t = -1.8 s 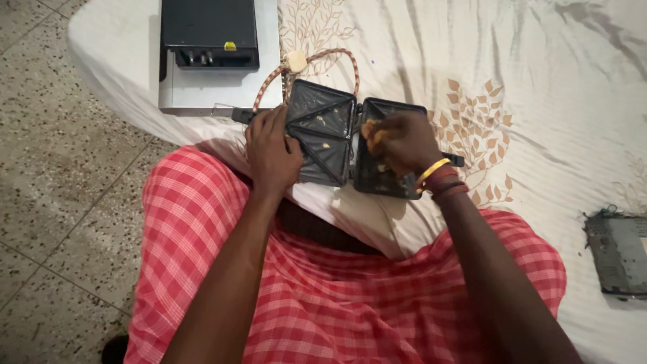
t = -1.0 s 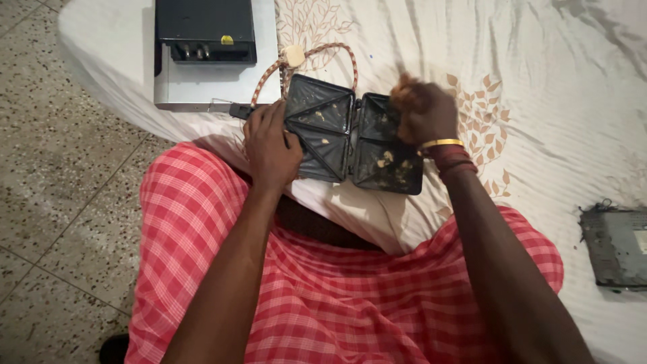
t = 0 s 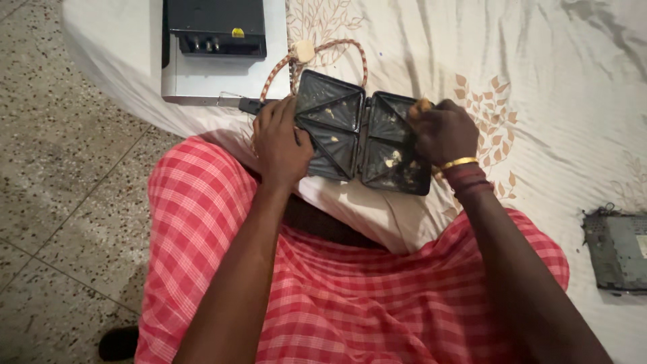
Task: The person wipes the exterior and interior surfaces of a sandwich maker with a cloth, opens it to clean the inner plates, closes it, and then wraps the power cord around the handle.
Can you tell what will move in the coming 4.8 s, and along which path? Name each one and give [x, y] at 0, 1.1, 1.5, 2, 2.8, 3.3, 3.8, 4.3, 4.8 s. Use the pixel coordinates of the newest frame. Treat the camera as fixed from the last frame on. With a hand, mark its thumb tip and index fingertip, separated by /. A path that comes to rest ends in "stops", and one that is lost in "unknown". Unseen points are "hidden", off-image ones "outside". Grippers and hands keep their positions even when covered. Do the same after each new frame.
orange cloth: [420, 110] [408, 105] [391, 120] [401, 101] [413, 116] [428, 122] [423, 116] [363, 110] [361, 116]
left hand: [298, 130]/[294, 97] [297, 128]/[294, 95] [301, 129]/[295, 96] [299, 130]/[294, 96] [298, 131]/[294, 97] [301, 131]/[295, 97] [302, 130]/[294, 98] [309, 137]/[309, 97] [311, 133]/[307, 106]
right hand: [416, 122]/[418, 117] [415, 100]/[413, 91] [403, 123]/[397, 120] [401, 131]/[393, 115] [422, 140]/[410, 123] [422, 138]/[436, 114] [420, 136]/[424, 112] [361, 146]/[357, 114] [365, 152]/[368, 121]

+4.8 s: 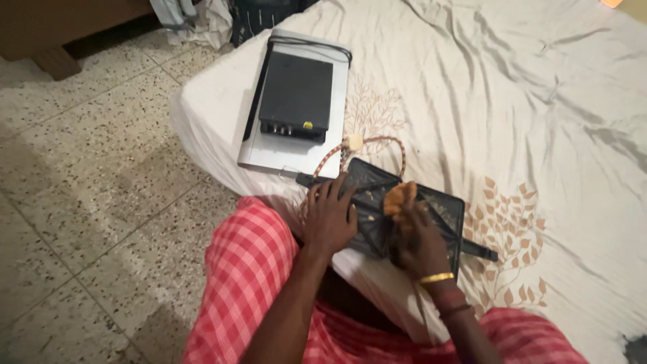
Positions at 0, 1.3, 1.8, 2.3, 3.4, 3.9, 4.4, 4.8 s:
orange cloth: [400, 200] [416, 197] [390, 200] [398, 204] [396, 204] [396, 209] [407, 205] [414, 204]
right hand: [400, 233]/[406, 206] [418, 221]/[433, 195] [408, 234]/[404, 215] [419, 227]/[420, 211] [415, 235]/[414, 209] [415, 237]/[411, 220] [420, 239]/[424, 215] [430, 230]/[437, 210]

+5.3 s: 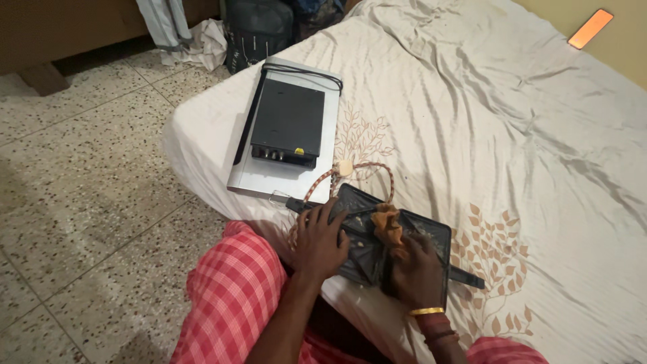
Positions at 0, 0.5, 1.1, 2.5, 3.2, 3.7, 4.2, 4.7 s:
orange cloth: [388, 226] [390, 229] [389, 230] [404, 231] [396, 230] [397, 232] [395, 242] [397, 229]
right hand: [400, 259]/[403, 239] [402, 251]/[408, 235] [409, 250]/[412, 235] [426, 251]/[424, 235] [423, 251]/[417, 246] [421, 255]/[416, 249] [423, 250]/[420, 242] [422, 254]/[421, 239]

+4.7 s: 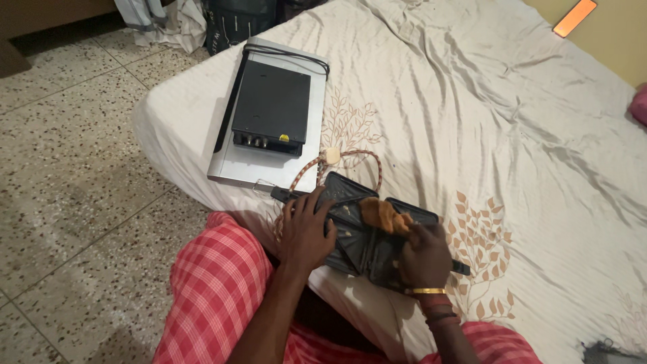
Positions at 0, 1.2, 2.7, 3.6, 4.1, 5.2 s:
orange cloth: [385, 217] [382, 234] [395, 256] [382, 267] [381, 261] [401, 259]
right hand: [409, 242]/[408, 227] [417, 243]/[410, 233] [399, 264]/[399, 251] [392, 270]/[393, 255] [386, 268]/[391, 253] [405, 267]/[412, 255]

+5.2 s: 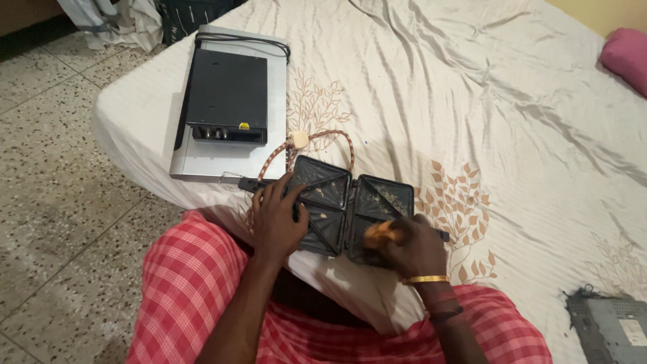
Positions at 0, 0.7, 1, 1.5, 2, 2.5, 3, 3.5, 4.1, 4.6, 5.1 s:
orange cloth: [380, 235] [357, 245] [365, 227] [364, 237] [389, 199] [379, 195] [374, 197] [370, 196] [349, 203] [325, 196] [319, 189]
left hand: [303, 206]/[302, 185] [303, 206]/[302, 185] [303, 206]/[303, 185] [303, 206]/[303, 185] [306, 208]/[305, 187] [304, 210]/[306, 187] [306, 209]/[306, 187] [307, 208]/[306, 186] [306, 209]/[302, 179] [294, 205]/[294, 173] [294, 203]/[295, 175]
right hand: [385, 241]/[392, 229] [357, 253]/[358, 240] [369, 238]/[368, 220] [368, 244]/[372, 227] [400, 214]/[397, 191] [397, 212]/[394, 184] [387, 215]/[375, 191] [382, 208]/[370, 186] [363, 217]/[353, 195] [333, 208]/[324, 191] [334, 199]/[328, 185]

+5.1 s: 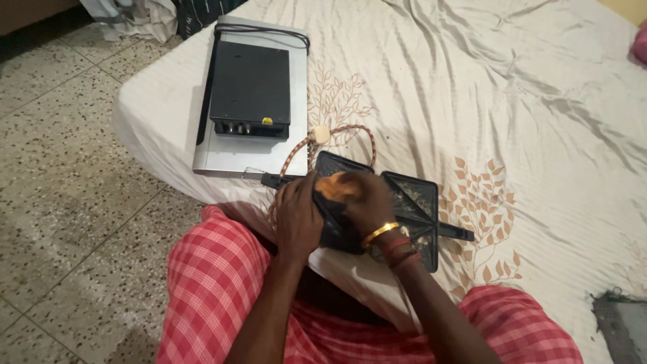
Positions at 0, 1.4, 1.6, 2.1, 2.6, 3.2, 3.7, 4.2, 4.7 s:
orange cloth: [336, 186] [324, 175] [328, 169] [351, 173] [334, 209] [331, 211] [343, 223] [350, 224] [346, 219]
right hand: [350, 197]/[345, 182] [324, 182]/[322, 170] [337, 175]/[332, 159] [361, 185]/[353, 169] [343, 226]/[333, 215] [342, 225]/[332, 208] [351, 237]/[344, 223] [359, 233]/[350, 220] [358, 231]/[350, 212]

